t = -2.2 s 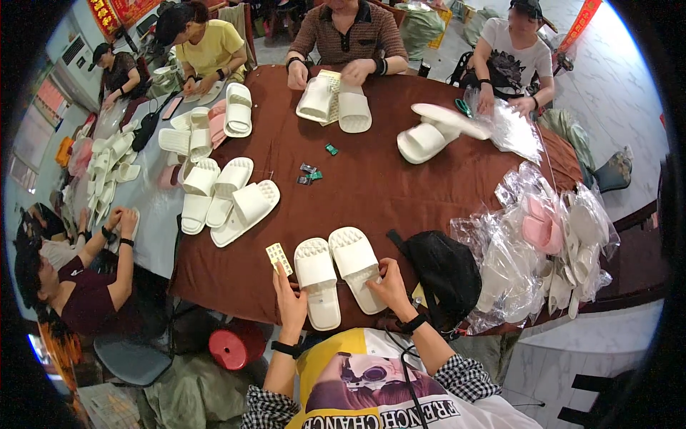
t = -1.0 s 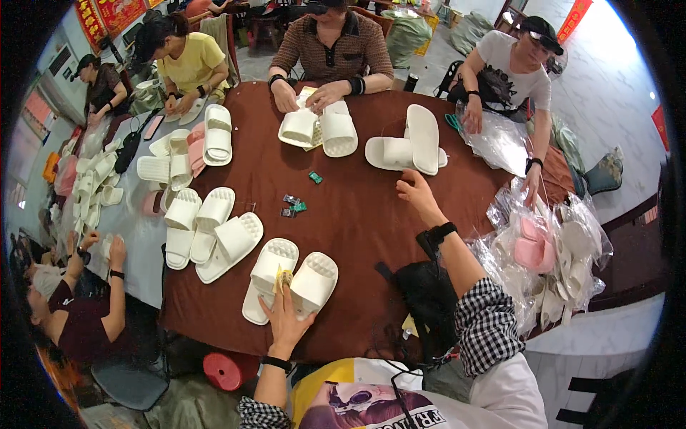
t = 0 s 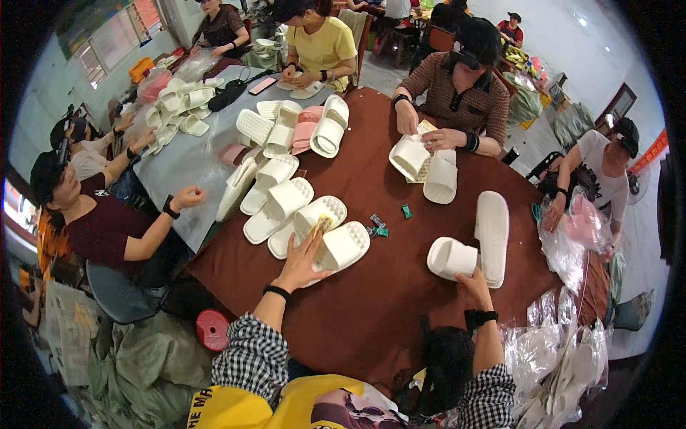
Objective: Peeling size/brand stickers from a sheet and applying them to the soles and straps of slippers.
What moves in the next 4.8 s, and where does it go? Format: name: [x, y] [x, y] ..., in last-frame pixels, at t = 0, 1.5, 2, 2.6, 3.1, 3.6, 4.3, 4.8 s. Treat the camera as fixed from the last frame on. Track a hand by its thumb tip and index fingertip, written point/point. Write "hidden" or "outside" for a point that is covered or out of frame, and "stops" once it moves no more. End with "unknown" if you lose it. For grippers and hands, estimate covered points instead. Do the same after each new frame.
yellow sticker sheet: [323, 224] [289, 286] [288, 286] [293, 285] [300, 281] [299, 294] [315, 328] [321, 330]
white slipper with massage bumps: [340, 250] [322, 237] stops
large white slipper: [454, 260] [334, 313] [338, 313] stops
large white slipper: [492, 238] [380, 350] [389, 311] [401, 314] [386, 324] stops
left hand: [329, 275]/[317, 229] [272, 299]/[294, 288] [324, 319]/[290, 289] [320, 318]/[292, 288] [321, 317]/[300, 284] [307, 323]/[294, 297] [310, 336]/[309, 329] [314, 338]/[315, 330]
right hand: [458, 275]/[462, 267] [425, 352]/[412, 332] [370, 342]/[408, 313] [416, 331]/[417, 321] [397, 347]/[409, 327] [386, 361]/[403, 337] [346, 341]/[344, 332] [351, 343]/[354, 341]

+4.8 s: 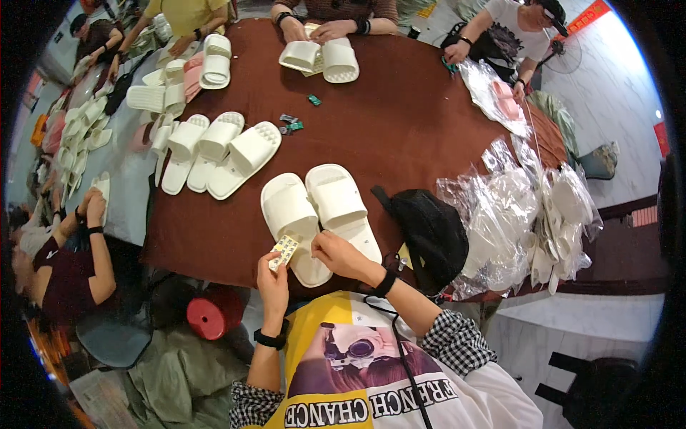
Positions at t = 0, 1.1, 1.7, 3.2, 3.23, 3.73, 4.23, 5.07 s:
yellow sticker sheet: [283, 252] [307, 255] [323, 273] [312, 289] stops
left hand: [281, 264]/[277, 255] [297, 267]/[296, 258] [315, 275]/[317, 269] [303, 288]/[303, 283] stops
right hand: [317, 251]/[319, 248] [405, 260]/[409, 253] [339, 264]/[338, 257] [306, 247]/[307, 243] [307, 247]/[307, 244] [318, 259]/[310, 250] [318, 266]/[306, 248] [318, 273]/[305, 250]

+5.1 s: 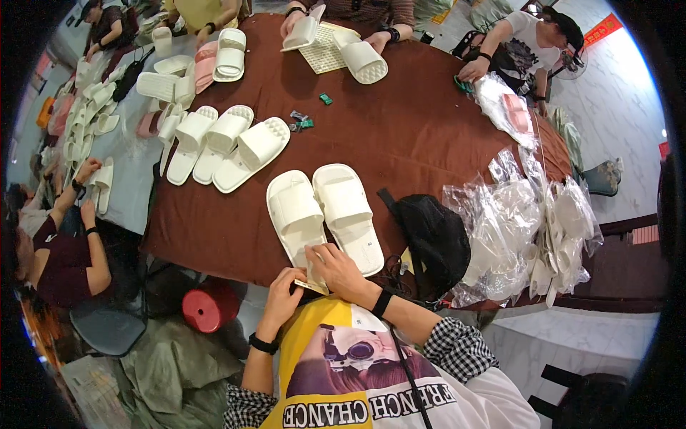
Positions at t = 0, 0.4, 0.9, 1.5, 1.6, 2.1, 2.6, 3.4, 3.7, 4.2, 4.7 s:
yellow sticker sheet: [311, 286] [308, 283] [257, 259] [277, 252] [279, 252] [281, 252] [267, 250] [260, 235] [262, 223] [264, 202] [271, 194]
left hand: [302, 285]/[303, 279] [298, 282]/[300, 277] [248, 263]/[252, 252] [251, 256]/[265, 247] [249, 255]/[270, 248] [276, 260]/[274, 247] [258, 256]/[260, 249] [245, 239]/[247, 232] [246, 232]/[253, 222] [286, 227]/[262, 194] [290, 226]/[267, 187]
right hand: [322, 273]/[311, 248] [323, 271]/[309, 247] [322, 271]/[310, 249] [326, 273]/[309, 248] [326, 271]/[311, 247] [324, 270]/[311, 248] [326, 270]/[311, 247] [316, 270]/[306, 248] [320, 275]/[305, 252] [373, 241]/[374, 223] [352, 263]/[363, 234]

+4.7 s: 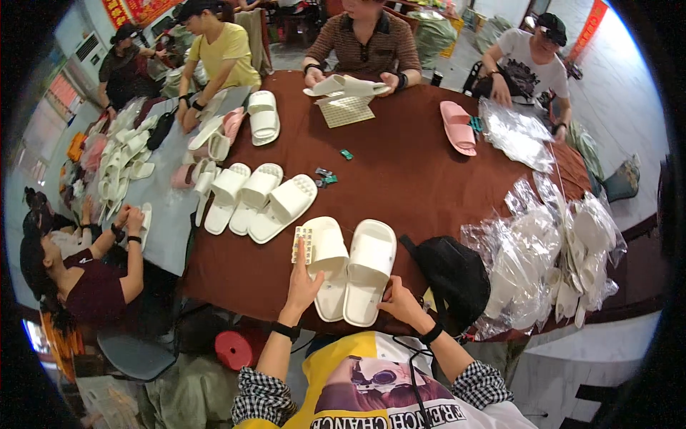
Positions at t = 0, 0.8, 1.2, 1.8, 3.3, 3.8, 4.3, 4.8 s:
yellow sticker sheet: [302, 245] [337, 261] [342, 261] [348, 267] [257, 213] [294, 247] [330, 272] [327, 271]
large white slipper: [327, 266] [313, 250] [317, 249] [319, 251] [233, 208] stops
large white slipper: [369, 271] [368, 257] [374, 259] [375, 263] [270, 210] [264, 213] stops
pink slipper: [458, 128] [458, 128] [458, 128] [462, 135] [433, 184] [375, 276] stops
pink slipper: [459, 136] [459, 136] [459, 136] [464, 144] [399, 144] [388, 180] [369, 186] [360, 212]
left hand: [320, 273]/[298, 238] [363, 296]/[346, 258] [364, 293]/[348, 257] [370, 294]/[356, 264] [279, 234]/[258, 208] [314, 264]/[296, 242] [349, 299]/[333, 267] [352, 299]/[331, 265]
right hand: [378, 304]/[388, 278] [425, 212]/[423, 201] [461, 166]/[459, 163] [471, 161]/[468, 162] [448, 234]/[449, 222] [414, 234]/[416, 219] [373, 182]/[370, 160] [370, 207]/[365, 183]

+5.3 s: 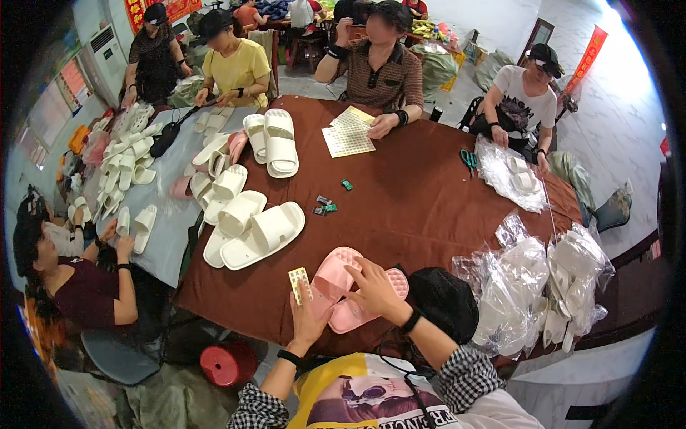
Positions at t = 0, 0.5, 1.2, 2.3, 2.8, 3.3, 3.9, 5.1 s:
yellow sticker sheet: [300, 284] [308, 259] [302, 295] [322, 327] [333, 333] [330, 331] [330, 339] [336, 344]
pink slipper: [331, 283] [332, 280] [328, 298] stops
left hand: [333, 309]/[299, 281] [320, 291]/[306, 255] [322, 318]/[303, 290] [321, 339]/[328, 329] [326, 337]/[320, 315] [318, 337]/[323, 331] [325, 348]/[330, 340] [325, 348]/[329, 343]
right hand: [348, 296]/[348, 268] [373, 309]/[384, 279] [381, 293]/[372, 269] [361, 331]/[357, 318] [350, 331]/[345, 321] [343, 338]/[343, 327] [341, 349]/[343, 343] [371, 312]/[374, 310]

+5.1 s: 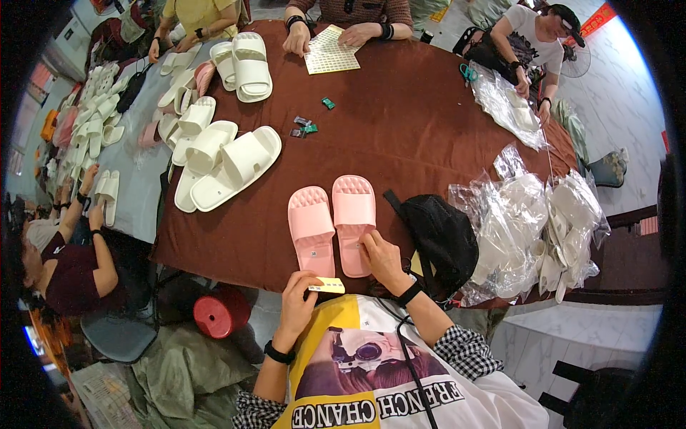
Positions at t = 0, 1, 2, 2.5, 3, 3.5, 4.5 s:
yellow sticker sheet: [326, 285] [322, 280] [312, 272] [307, 270] [283, 259] [261, 227] [278, 212]
left hand: [315, 290]/[318, 284] [312, 284]/[313, 278] [302, 275]/[302, 270] [299, 273]/[296, 260] [274, 268]/[282, 260] [271, 248]/[262, 226] [301, 247]/[279, 211]
right hand: [362, 246]/[365, 243] [370, 267]/[361, 248] [363, 270]/[356, 245] [363, 272]/[357, 247] [364, 272]/[358, 247] [365, 270]/[358, 247] [370, 260]/[363, 246]

